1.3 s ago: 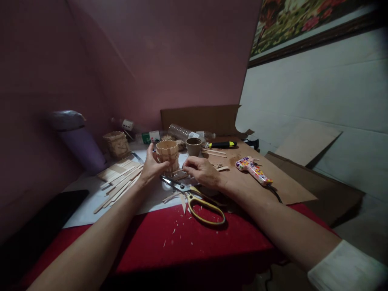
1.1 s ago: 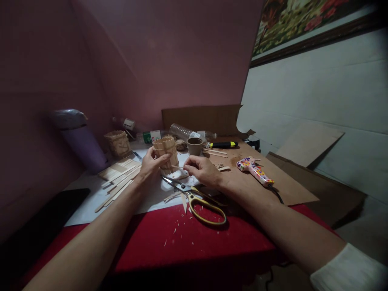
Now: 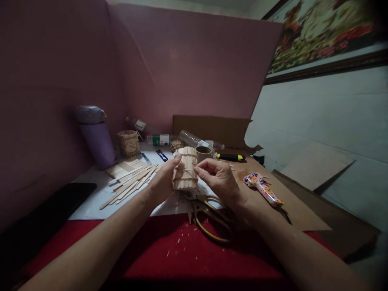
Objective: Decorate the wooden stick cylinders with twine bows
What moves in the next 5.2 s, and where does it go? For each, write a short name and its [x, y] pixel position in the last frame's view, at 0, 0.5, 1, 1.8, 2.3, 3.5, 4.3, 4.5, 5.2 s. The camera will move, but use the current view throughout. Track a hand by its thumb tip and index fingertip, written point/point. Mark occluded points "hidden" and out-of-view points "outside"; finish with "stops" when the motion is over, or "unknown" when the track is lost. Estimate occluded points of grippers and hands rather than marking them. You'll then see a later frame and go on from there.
piece of twine: [192, 168] [192, 169] [192, 170] [197, 161] stops
left hand: [185, 154]/[194, 158] [186, 162]/[191, 158] [191, 169]/[191, 156] [177, 163]/[188, 154] [176, 164]/[189, 155] [177, 167]/[189, 155] [178, 165]/[185, 150] [179, 164]/[184, 148] [181, 165]/[185, 151]
right hand: [194, 168]/[196, 174] [195, 168]/[198, 175] [195, 168]/[197, 174] [201, 162]/[202, 166] [202, 162]/[203, 167] [203, 164]/[202, 166] [203, 164]/[198, 165] [201, 164]/[196, 166] [198, 163]/[200, 163]

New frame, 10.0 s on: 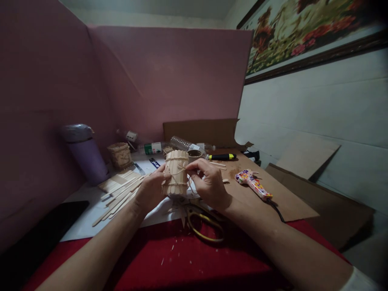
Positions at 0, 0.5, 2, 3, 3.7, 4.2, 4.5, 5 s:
wooden stick cylinder: [176, 173] [173, 169] [172, 165] [165, 166] [171, 170] [170, 170] [165, 168] [165, 168]
piece of twine: [184, 169] [184, 165] [183, 164] [183, 166] [191, 161] [189, 164] [189, 166] [186, 172]
left hand: [171, 176]/[178, 161] [161, 171]/[178, 165] [160, 164]/[173, 162] [170, 168]/[160, 154] [176, 179]/[162, 157] [176, 182]/[170, 158] [155, 167]/[148, 154] [185, 176]/[183, 183]
right hand: [191, 171]/[186, 173] [190, 167]/[188, 167] [188, 166]/[186, 168] [189, 170]/[189, 173] [200, 157]/[199, 163] [197, 158]/[198, 164] [197, 161]/[197, 165] [191, 168]/[190, 171]

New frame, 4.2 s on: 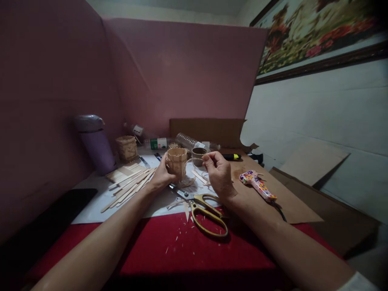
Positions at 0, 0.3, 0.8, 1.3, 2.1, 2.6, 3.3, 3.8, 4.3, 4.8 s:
piece of twine: [196, 160] [195, 162] [192, 168] [192, 176] [188, 170] [188, 157] [200, 166] [202, 171] [204, 162] [189, 171]
left hand: [181, 177]/[176, 154] [162, 161]/[155, 148] [191, 171]/[189, 178] [192, 180]/[192, 189] [186, 168]/[182, 175] [176, 158]/[172, 165] [194, 182]/[193, 186] [194, 187]/[195, 194] [189, 173]/[188, 183] [190, 172]/[191, 173]
right hand: [204, 155]/[204, 160] [204, 157]/[203, 162] [197, 164]/[196, 167] [190, 169]/[198, 182] [193, 166]/[197, 176] [205, 151]/[209, 159] [217, 143]/[216, 145] [218, 140]/[220, 142] [214, 145]/[216, 148] [185, 171]/[193, 177]

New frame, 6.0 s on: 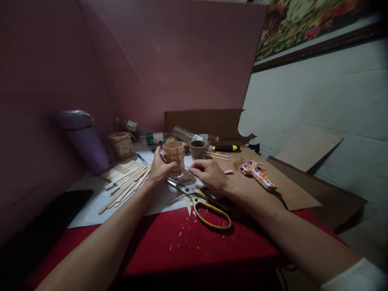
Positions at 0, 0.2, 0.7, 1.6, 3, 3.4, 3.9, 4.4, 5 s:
wooden stick cylinder: [174, 158] [173, 158] [179, 163] [181, 163] [181, 162] [178, 157] [175, 152] [174, 149] [173, 148]
piece of twine: [187, 168] [185, 168] [187, 166] [188, 167] [186, 165] [187, 161] [184, 153] stops
left hand: [181, 162]/[163, 145] [178, 155]/[171, 148] [182, 154]/[184, 157] [187, 161]/[187, 158] [185, 165]/[183, 156] [175, 162]/[180, 148] [164, 159]/[181, 151] [159, 157]/[179, 149] [158, 154]/[176, 146]
right hand: [189, 169]/[190, 174] [188, 168]/[190, 174] [189, 167]/[193, 174] [192, 167]/[195, 173] [190, 165]/[189, 167] [192, 159]/[192, 163] [198, 152]/[197, 156] [197, 153]/[196, 157] [195, 158]/[192, 160]

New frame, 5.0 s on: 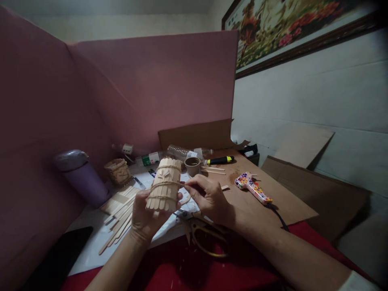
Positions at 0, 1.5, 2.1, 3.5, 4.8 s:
wooden stick cylinder: [165, 185] [167, 179] [156, 178] stops
piece of twine: [176, 184] [202, 164] [176, 184] [174, 179] [183, 194]
left hand: [152, 189]/[171, 173] [181, 187]/[158, 168] [180, 183]/[180, 191] [145, 174]/[148, 180] [184, 196]/[187, 200]
right hand: [188, 187]/[185, 189] [197, 170]/[200, 170] [180, 192]/[187, 196] [192, 175]/[196, 187] [187, 197]/[185, 202]

